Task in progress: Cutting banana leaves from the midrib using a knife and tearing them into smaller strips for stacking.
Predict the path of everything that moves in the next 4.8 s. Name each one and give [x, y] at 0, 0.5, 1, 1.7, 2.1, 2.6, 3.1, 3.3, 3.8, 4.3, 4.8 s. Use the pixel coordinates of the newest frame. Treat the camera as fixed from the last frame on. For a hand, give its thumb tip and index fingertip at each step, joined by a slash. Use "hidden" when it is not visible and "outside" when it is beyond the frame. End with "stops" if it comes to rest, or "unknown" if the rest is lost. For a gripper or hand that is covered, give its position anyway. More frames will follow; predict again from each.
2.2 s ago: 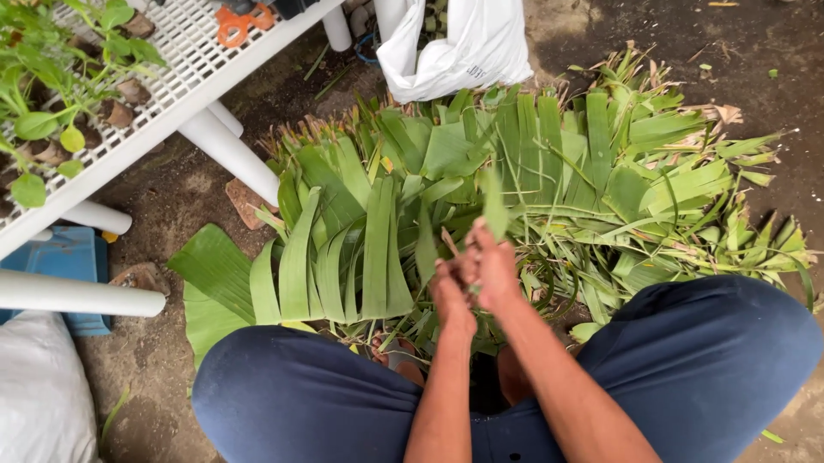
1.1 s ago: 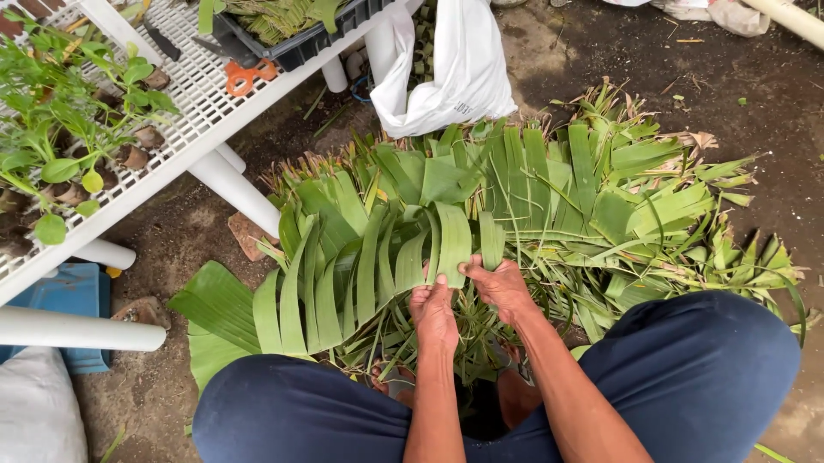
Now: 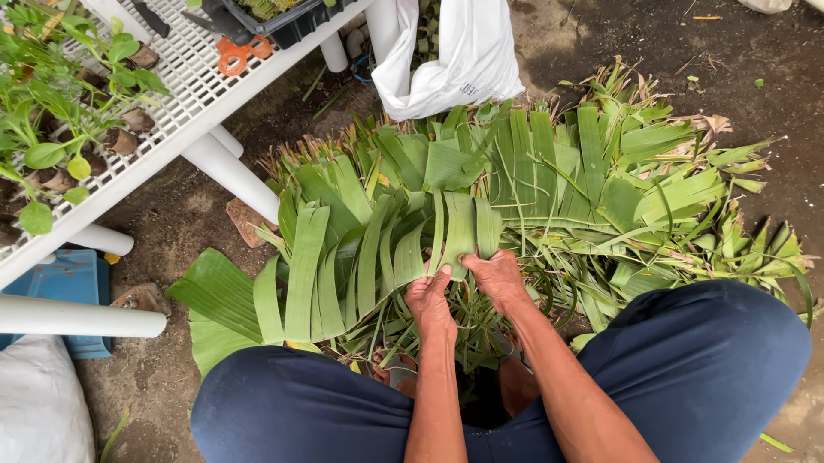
fringed banana leaf section: [354, 268] [356, 271] [340, 275] [339, 276] [345, 276] [347, 272] [345, 272] [345, 272] [346, 272] [344, 274] [339, 273]
bundle of banana leaf strips: [488, 229] [517, 195] [573, 211] [570, 201] [519, 228] [523, 222] [521, 227] [497, 236] [485, 233] stops
left hand: [444, 274]/[432, 265] [444, 273]/[437, 265] [420, 274]/[418, 275] [435, 270]/[436, 273] [443, 281]/[443, 282] [442, 281]/[440, 283] [442, 279]/[441, 281] stops
right hand: [465, 259]/[472, 264] [496, 200]/[502, 210] [501, 220]/[503, 236] [561, 199]/[565, 211] [509, 243]/[500, 235] [515, 227]/[496, 230] [491, 234]/[488, 242] [468, 249]/[470, 258] [461, 271]/[469, 272] [460, 266]/[473, 273] [454, 267]/[466, 274]

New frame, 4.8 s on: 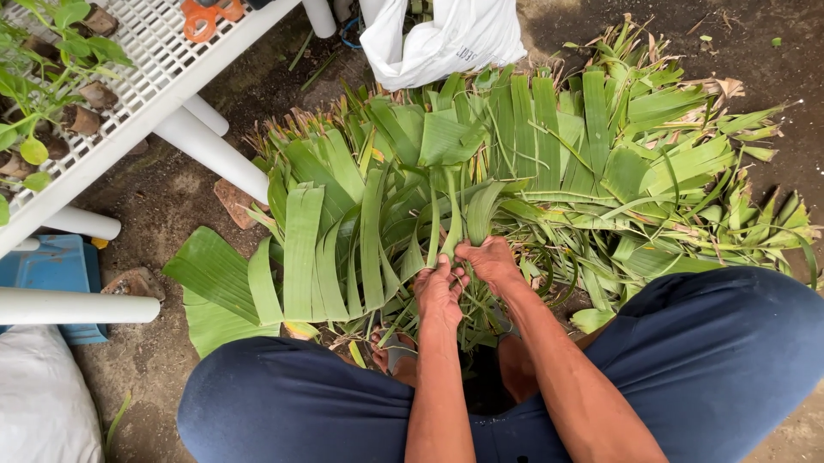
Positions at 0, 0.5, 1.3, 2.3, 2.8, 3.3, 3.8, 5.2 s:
fringed banana leaf section: [335, 257] [328, 264] [324, 270] [321, 273] [319, 270] [323, 269] stops
bundle of banana leaf strips: [480, 213] [590, 149] [487, 208] [492, 216] [478, 214] [650, 97] [535, 198] [465, 216]
left hand: [442, 256]/[443, 262] [424, 261]/[429, 269] [409, 260]/[425, 273] [433, 272]/[430, 272] [412, 261]/[418, 257] [407, 259]/[406, 251] [414, 275]/[408, 277] [414, 265]/[413, 260]
right hand: [453, 250]/[466, 257] [568, 156]/[561, 160] [448, 234]/[458, 240] [473, 231]/[463, 234] [449, 235]/[453, 235] [627, 110]/[598, 118] [534, 195]/[509, 203] [438, 250]/[442, 256]

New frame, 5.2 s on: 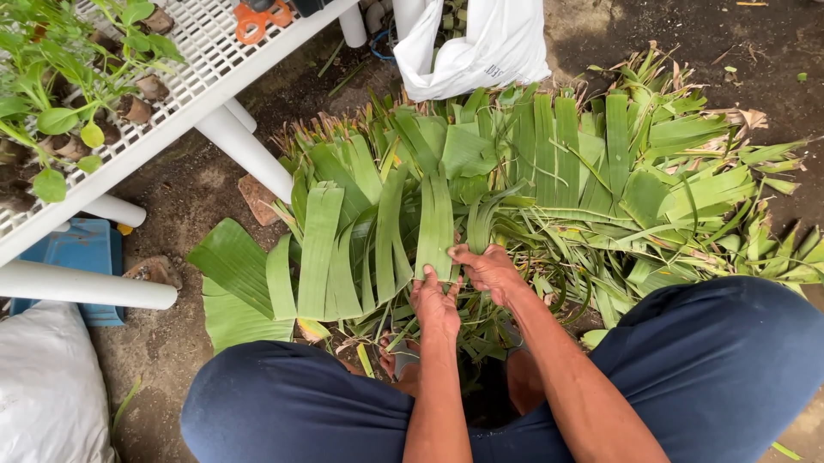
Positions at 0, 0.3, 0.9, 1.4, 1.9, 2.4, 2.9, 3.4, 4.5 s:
bundle of banana leaf strips: [482, 223] [475, 221] [475, 221] [473, 221] [474, 221] [478, 212] [659, 134] [486, 222] [504, 215]
left hand: [426, 269]/[425, 264] [433, 268]/[432, 264] [439, 268]/[436, 266] [441, 266]/[436, 263] [444, 266]/[439, 264] [439, 268]/[437, 265] [420, 278]/[418, 273] [433, 272]/[440, 269] [446, 267]/[451, 262]
right hand: [452, 254]/[456, 261] [452, 259]/[459, 260] [453, 257]/[459, 260] [454, 253]/[458, 258] [453, 256]/[457, 258] [450, 240]/[459, 250] [563, 158]/[552, 171] [453, 245]/[460, 247] [488, 224]/[484, 235]

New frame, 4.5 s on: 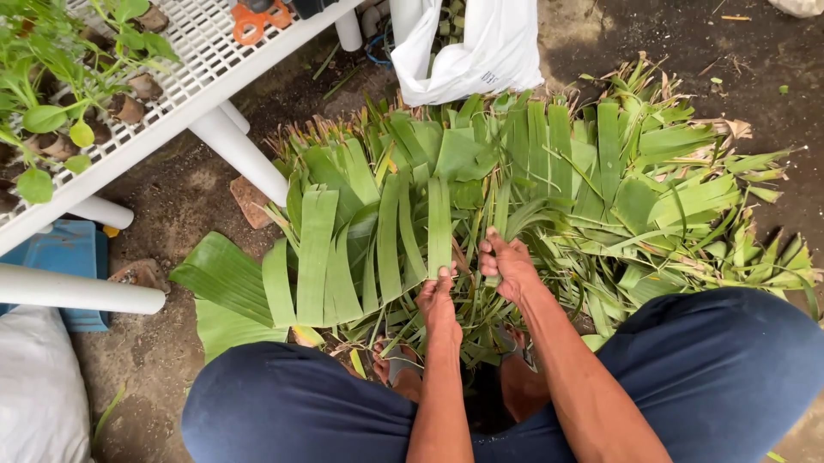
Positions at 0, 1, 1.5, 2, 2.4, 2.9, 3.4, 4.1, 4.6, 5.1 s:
bundle of banana leaf strips: [505, 219] [483, 220] [481, 221] [479, 223] [477, 224] [476, 225] [473, 226] [474, 226] [474, 228] [470, 220]
left hand: [444, 269]/[449, 265] [435, 269]/[434, 268] [433, 270]/[433, 269] [433, 269]/[433, 270] [434, 268]/[434, 271] [431, 269]/[430, 281] [435, 269]/[434, 278] [443, 266]/[436, 265] [443, 266]/[435, 265] [444, 269]/[441, 272]
right hand: [488, 227]/[484, 239] [452, 253]/[462, 249] [452, 258]/[461, 253] [454, 258]/[460, 256] [450, 260]/[456, 258] [449, 261]/[455, 261] [451, 265]/[456, 264] [448, 265]/[455, 264] [448, 265]/[455, 267] [441, 247]/[458, 261]

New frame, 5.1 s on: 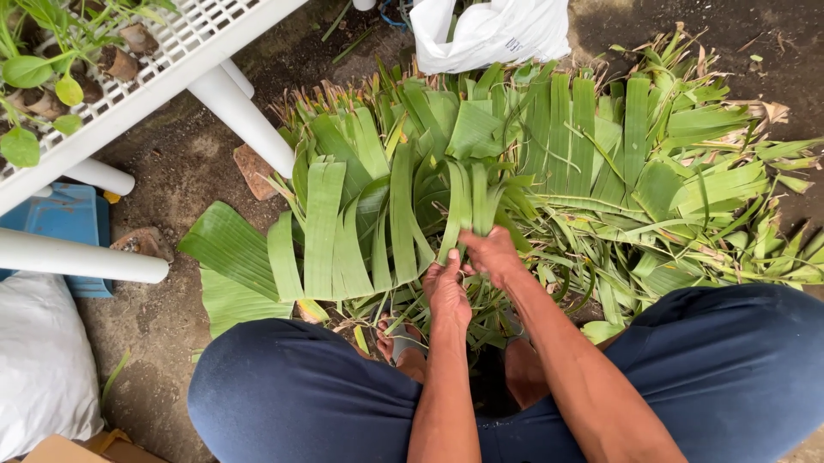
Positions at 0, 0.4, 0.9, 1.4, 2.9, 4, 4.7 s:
bundle of banana leaf strips: [485, 202] [779, 7] [499, 207] [530, 195] [525, 210] [581, 174] [485, 196]
left hand: [453, 251]/[450, 254] [434, 260]/[434, 265] [443, 252]/[443, 255] [443, 248]/[448, 256] [483, 263]/[469, 265] [434, 242]/[438, 244] [426, 249]/[437, 262]
right hand: [453, 228]/[470, 244] [705, 11]/[707, 13] [462, 236]/[473, 245] [492, 213]/[501, 223] [503, 213]/[497, 236] [550, 186]/[548, 189] [453, 229]/[457, 222]

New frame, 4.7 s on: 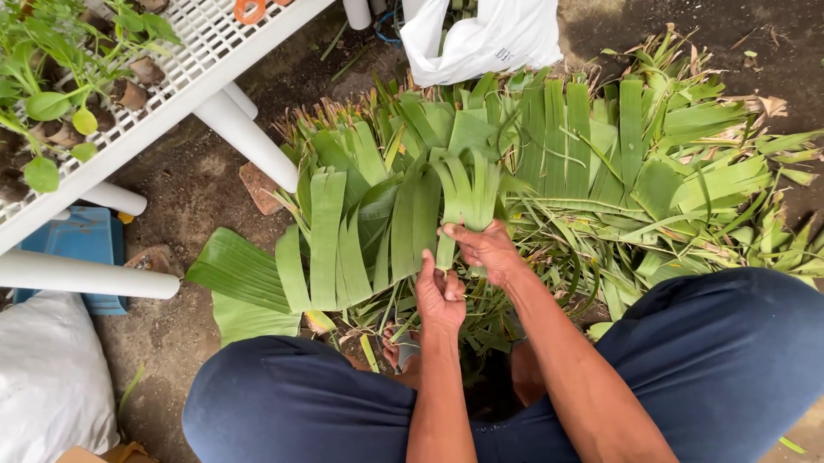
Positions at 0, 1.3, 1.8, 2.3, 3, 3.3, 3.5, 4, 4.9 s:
fringed banana leaf section: [345, 253] [356, 249] [356, 248] [356, 246] [358, 246] [360, 242] stops
bundle of banana leaf strips: [476, 197] [519, 189] [507, 196] [522, 188] [531, 182] [519, 185] [524, 181] [624, 234] [513, 191]
left hand: [423, 252]/[434, 264] [460, 264]/[463, 266] [454, 260]/[454, 260] [456, 264]/[454, 264] [451, 271]/[438, 273] [478, 228]/[470, 221] [478, 232]/[475, 227] [429, 205]/[433, 199] [434, 239]/[450, 253]
right hand: [447, 230]/[450, 223] [487, 212]/[489, 211] [475, 225]/[479, 226] [488, 213]/[493, 210] [498, 209]/[502, 208] [489, 217]/[492, 212] [491, 213]/[495, 209] [573, 265]/[572, 273] [480, 216]/[496, 239]

